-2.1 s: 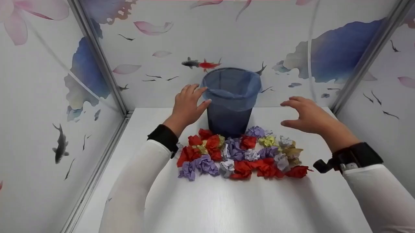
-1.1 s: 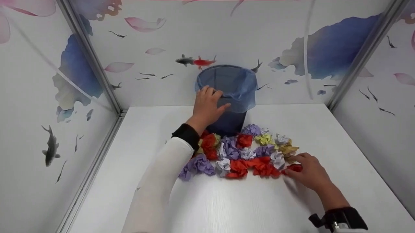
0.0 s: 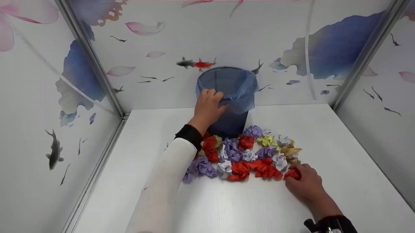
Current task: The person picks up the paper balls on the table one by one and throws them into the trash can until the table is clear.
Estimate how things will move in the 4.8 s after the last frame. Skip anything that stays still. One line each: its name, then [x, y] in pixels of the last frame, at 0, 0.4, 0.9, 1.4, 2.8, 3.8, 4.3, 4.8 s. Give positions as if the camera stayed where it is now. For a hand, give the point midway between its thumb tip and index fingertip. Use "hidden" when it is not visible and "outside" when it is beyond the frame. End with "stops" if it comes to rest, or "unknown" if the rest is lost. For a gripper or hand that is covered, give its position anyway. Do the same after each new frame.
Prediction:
red paper ball: [293, 174] [295, 174] [300, 171] [312, 141] [294, 83] [247, 64] [234, 77] [232, 86]
right hand: [290, 173] [290, 174] [294, 169] [306, 140] [288, 86] [244, 67] [233, 80] [231, 90]

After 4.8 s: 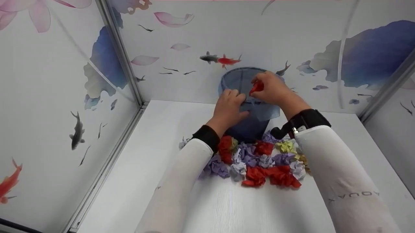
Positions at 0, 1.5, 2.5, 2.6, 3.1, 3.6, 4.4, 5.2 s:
golden-yellow paper ball: [303, 161] [303, 161] [303, 161] [303, 161] [310, 159] [313, 161] [321, 164] [325, 167]
right hand: [254, 90] [290, 107] [310, 158] [310, 160] [310, 162] [313, 163] [320, 164] [326, 165]

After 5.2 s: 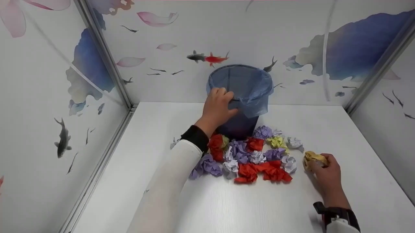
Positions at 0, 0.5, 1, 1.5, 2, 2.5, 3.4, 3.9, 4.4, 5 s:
golden-yellow paper ball: [314, 159] [315, 159] [315, 159] [318, 157] [319, 156] [321, 151] [327, 131] [328, 113] [321, 89] [303, 61]
right hand: [315, 158] [316, 158] [316, 158] [318, 157] [319, 155] [320, 151] [327, 132] [328, 115] [322, 92] [304, 66]

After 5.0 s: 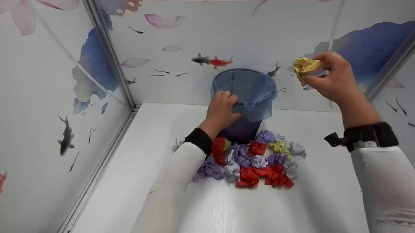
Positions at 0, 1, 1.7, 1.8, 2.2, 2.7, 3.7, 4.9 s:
golden-yellow paper ball: [308, 67] [260, 66] [253, 78] [253, 79] [251, 82] hidden hidden hidden
right hand: [309, 72] [264, 71] [256, 83] [256, 83] [254, 85] [255, 88] [294, 95] [294, 140]

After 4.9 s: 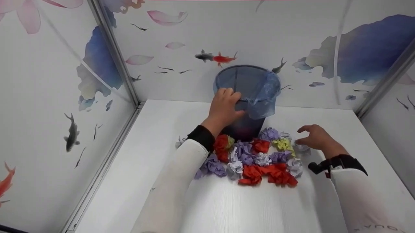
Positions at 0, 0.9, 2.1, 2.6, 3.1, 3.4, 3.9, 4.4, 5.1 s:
white paper ball: [302, 147] [302, 148] [301, 150] [300, 150] [303, 148] [308, 140] [317, 113] [308, 84] [270, 64]
right hand: [298, 138] [299, 146] [299, 149] [299, 150] [302, 148] [305, 138] [314, 110] [305, 84] [270, 65]

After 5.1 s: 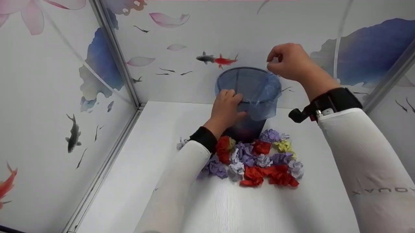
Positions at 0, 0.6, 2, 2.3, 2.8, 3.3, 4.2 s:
right hand: [272, 67] [264, 70] [264, 87] [282, 95] [307, 119] [305, 148] [296, 168]

